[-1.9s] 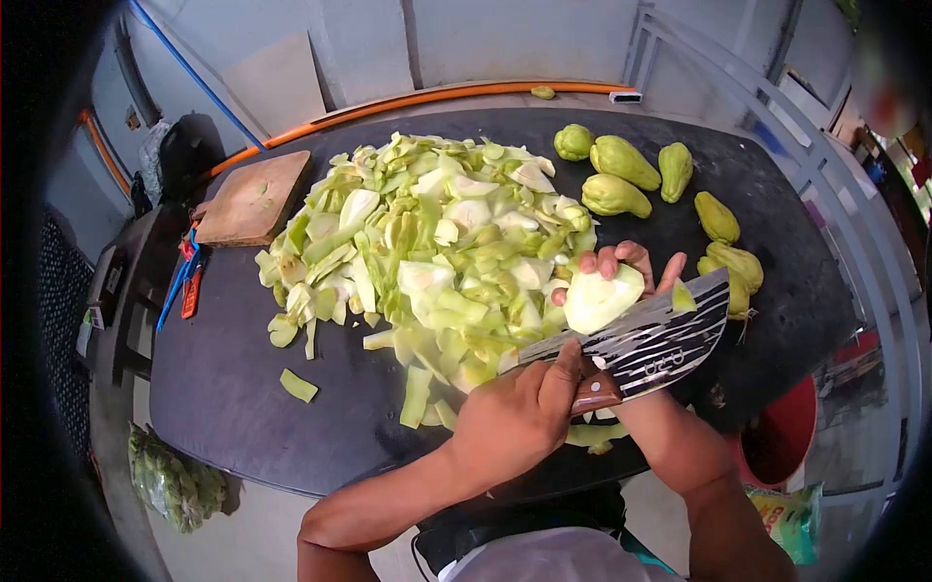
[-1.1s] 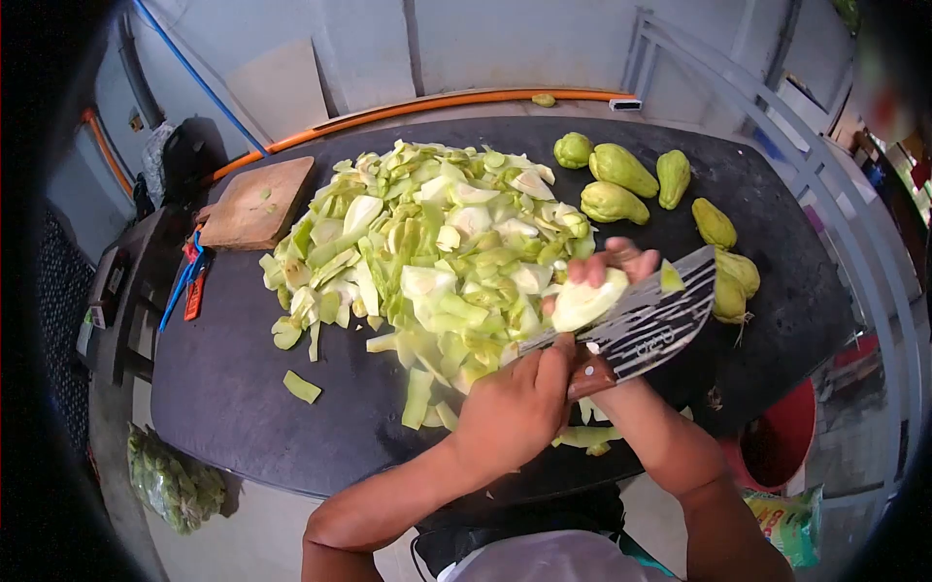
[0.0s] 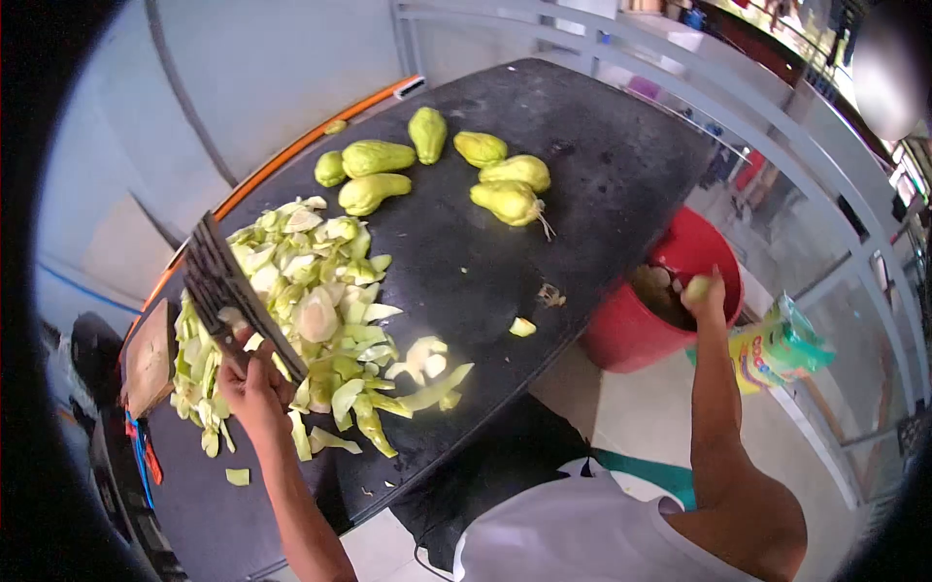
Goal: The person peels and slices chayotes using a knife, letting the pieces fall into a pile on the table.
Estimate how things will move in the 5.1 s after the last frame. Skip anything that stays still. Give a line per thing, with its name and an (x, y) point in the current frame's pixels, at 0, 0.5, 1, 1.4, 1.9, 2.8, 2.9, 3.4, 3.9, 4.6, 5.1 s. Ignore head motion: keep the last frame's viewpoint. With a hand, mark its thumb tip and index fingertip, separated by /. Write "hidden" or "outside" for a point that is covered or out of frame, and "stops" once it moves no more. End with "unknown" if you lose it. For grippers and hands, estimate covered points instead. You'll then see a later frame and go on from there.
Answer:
cleaver knife with wooden handle: (237, 298) (215, 325) (207, 335) (210, 335) (222, 330) (214, 277) (224, 277) (264, 274) (277, 264) (319, 287) (326, 296)
green chayote: (371, 192) (371, 192) (371, 192) (371, 192) (371, 192) (371, 192) (361, 200) (387, 175) (371, 227) (389, 290) (338, 251)
left hand: (260, 348)/(252, 331) (233, 346)/(231, 338) (224, 349)/(223, 346) (225, 348)/(225, 347) (207, 350)/(218, 331) (242, 333)/(218, 312) (250, 343)/(223, 320) (275, 349)/(252, 322) (279, 344)/(263, 309) (304, 363)/(278, 312) (318, 361)/(282, 314)
right hand: (717, 259)/(703, 267) (609, 152)/(613, 132) (380, 191)/(368, 160) (385, 211)/(357, 174) (775, 429)/(787, 414) (369, 194)/(339, 166) (365, 208)/(338, 184) (360, 190)/(373, 160) (364, 206)/(344, 223) (343, 270)/(337, 251) (347, 288)/(346, 266)

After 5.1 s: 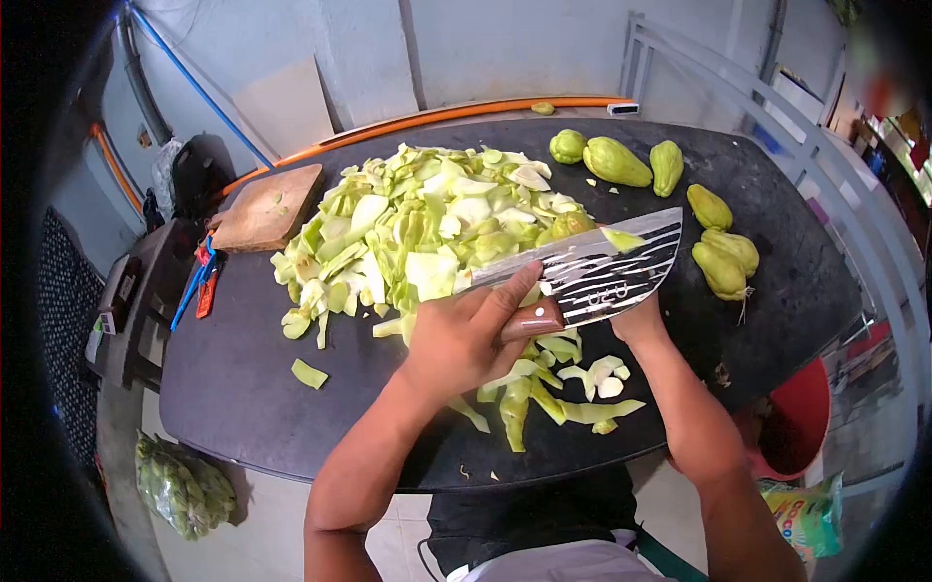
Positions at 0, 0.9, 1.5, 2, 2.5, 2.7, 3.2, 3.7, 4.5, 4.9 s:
cleaver knife with wooden handle: (590, 274) (477, 202) (518, 225) (599, 296) (600, 291) (593, 282) (557, 251) (581, 282) (496, 207) (515, 214)
green chayote: (571, 230) (620, 218) (594, 233) (578, 234) (575, 231) (575, 228) (600, 253) (577, 225) (640, 169) (633, 210)
left hand: (527, 328)/(536, 264) (442, 259)/(433, 229) (475, 288)/(473, 245) (527, 334)/(553, 273) (534, 325)/(550, 263) (508, 313)/(530, 254) (493, 307)/(505, 246) (503, 322)/(528, 255) (443, 274)/(445, 238) (473, 277)/(471, 246)
right hand: (581, 272)/(589, 251) (680, 195)/(627, 191) (571, 267)/(567, 239) (561, 293)/(566, 266) (556, 294)/(560, 268) (552, 287)/(556, 261) (567, 274)/(580, 237) (561, 297)/(561, 274) (679, 208)/(652, 163) (671, 192)/(627, 188)

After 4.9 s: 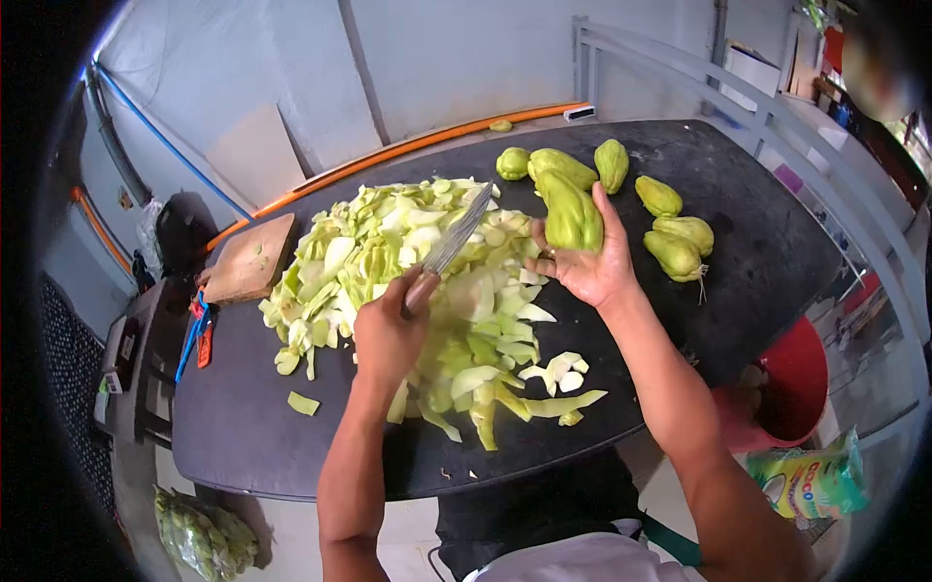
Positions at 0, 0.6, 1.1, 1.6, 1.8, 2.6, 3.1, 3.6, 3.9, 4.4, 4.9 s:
cleaver knife with wooden handle: (454, 237) (548, 290) (563, 309) (489, 276) (446, 251) (534, 298) (467, 260) (544, 310) (550, 318) (522, 303) (473, 276)
green chayote: (571, 214) (530, 251) (539, 260) (548, 269) (544, 261) (536, 261) (544, 269) (536, 261) (534, 266) (539, 255) (554, 274)
left hand: (426, 298)/(420, 272) (496, 332)/(505, 282) (497, 336)/(520, 284) (444, 316)/(448, 264) (407, 305)/(407, 257) (488, 333)/(493, 274) (426, 314)/(428, 264) (520, 358)/(508, 288) (532, 369)/(513, 296) (504, 360)/(480, 286) (471, 331)/(443, 273)
right hand: (594, 192)/(553, 196) (558, 234)/(509, 248) (560, 248)/(522, 262) (558, 243)/(530, 244) (563, 231)/(533, 236) (557, 248)/(525, 248) (558, 232)/(527, 238) (556, 251)/(526, 256) (540, 264)/(518, 256) (557, 243)/(526, 245) (564, 236)/(533, 238)

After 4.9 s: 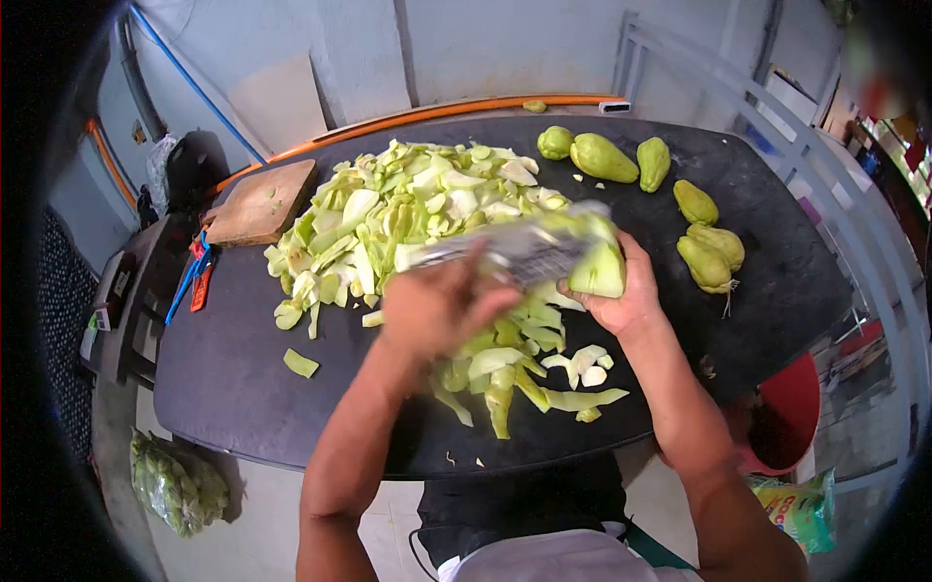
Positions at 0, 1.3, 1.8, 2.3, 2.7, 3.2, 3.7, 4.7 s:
cleaver knife with wooden handle: (517, 250) (578, 298) (499, 232) (591, 288) (592, 301) (592, 307) (588, 308) (578, 287)
green chayote: (596, 262) (574, 240) (580, 274) (579, 228) (572, 239) (564, 246) (562, 247) (562, 237)
left hand: (505, 310)/(485, 242) (541, 355)/(538, 268) (487, 293)/(458, 235) (552, 342)/(535, 262) (553, 355)/(542, 274) (551, 359)/(546, 275) (550, 365)/(541, 279) (546, 343)/(530, 270)
right hand: (613, 224)/(580, 222) (599, 223)/(557, 225) (600, 233)/(563, 234) (601, 219)/(587, 206) (593, 226)/(553, 225) (593, 237)/(551, 234) (587, 234)/(550, 237) (593, 232)/(560, 237)

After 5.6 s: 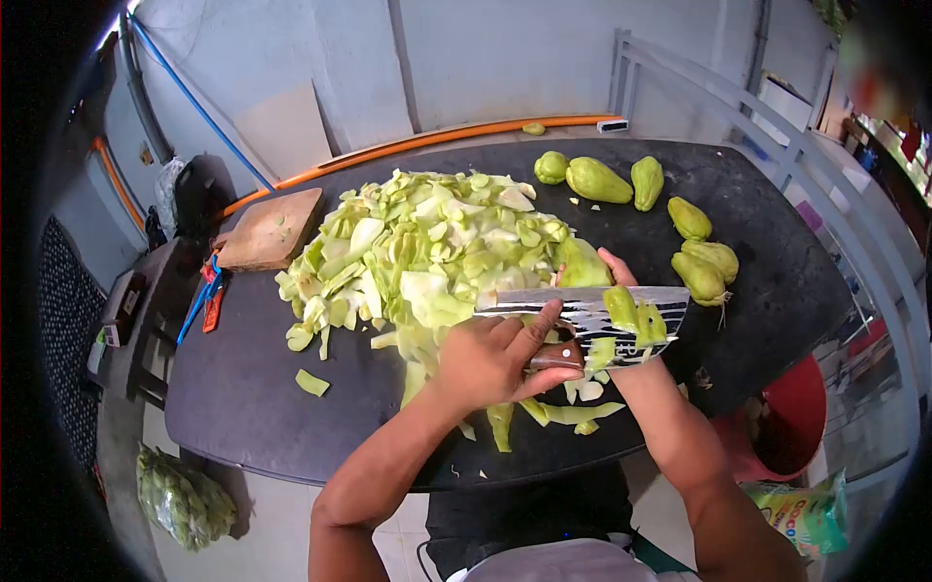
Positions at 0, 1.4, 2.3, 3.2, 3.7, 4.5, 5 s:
cleaver knife with wooden handle: (594, 323) (601, 326) (597, 322) (592, 309) (486, 251) (580, 317) (532, 254)
green chayote: (582, 265) (582, 267) (579, 264) (574, 255) (576, 285) (565, 266) (577, 286)
left hand: (563, 375)/(555, 302) (567, 379)/(562, 304) (558, 372)/(551, 298) (556, 368)/(543, 293) (477, 295)/(454, 258) (538, 362)/(523, 291) (498, 306)/(481, 271)
right hand: (606, 254)/(575, 254) (604, 270)/(578, 262) (600, 254)/(568, 253) stops

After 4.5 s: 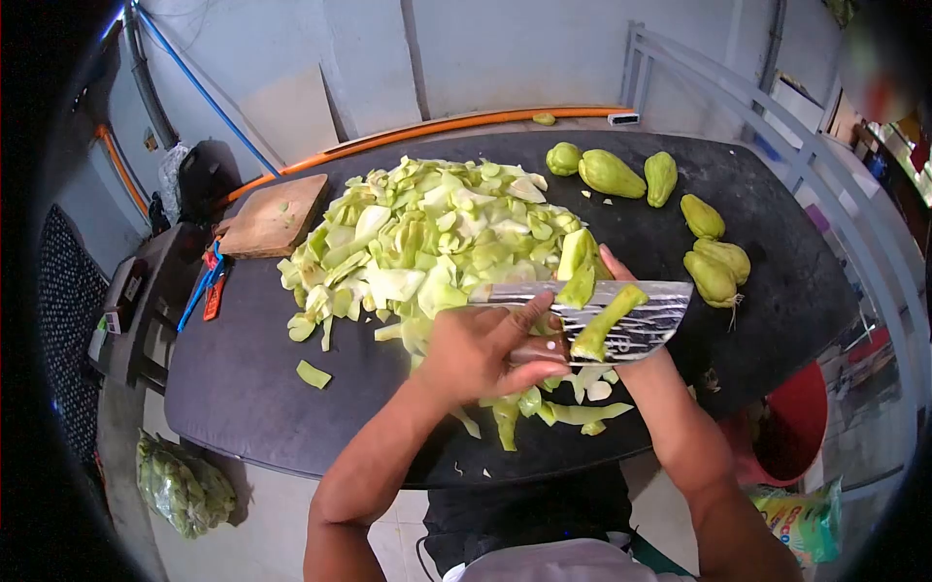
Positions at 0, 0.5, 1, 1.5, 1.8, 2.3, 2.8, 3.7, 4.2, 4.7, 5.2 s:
cleaver knife with wooden handle: (594, 317) (545, 249) (605, 332) (588, 305) (559, 273) (598, 307) (594, 313) (600, 315) (542, 267) (575, 300) (510, 255)
green chayote: (580, 262) (590, 283) (594, 269) (588, 256) (589, 291) (600, 259) (597, 262) (598, 262) (592, 295) (587, 261) (593, 285)
left hand: (549, 362)/(536, 287) (508, 301)/(491, 264) (564, 380)/(566, 304) (551, 358)/(541, 285) (523, 320)/(503, 267) (559, 365)/(548, 293) (556, 359)/(546, 289) (564, 369)/(555, 294) (519, 319)/(501, 268) (540, 352)/(526, 288) (498, 307)/(476, 261)
right hand: (609, 248)/(571, 245) (617, 239)/(576, 244) (621, 247)/(571, 243) (615, 247)/(574, 240) (612, 245)/(576, 243) (626, 250)/(589, 244) (620, 246)/(587, 231) (618, 248)/(580, 239) (611, 249)/(577, 246) (609, 253)/(573, 240) (616, 246)/(580, 246)

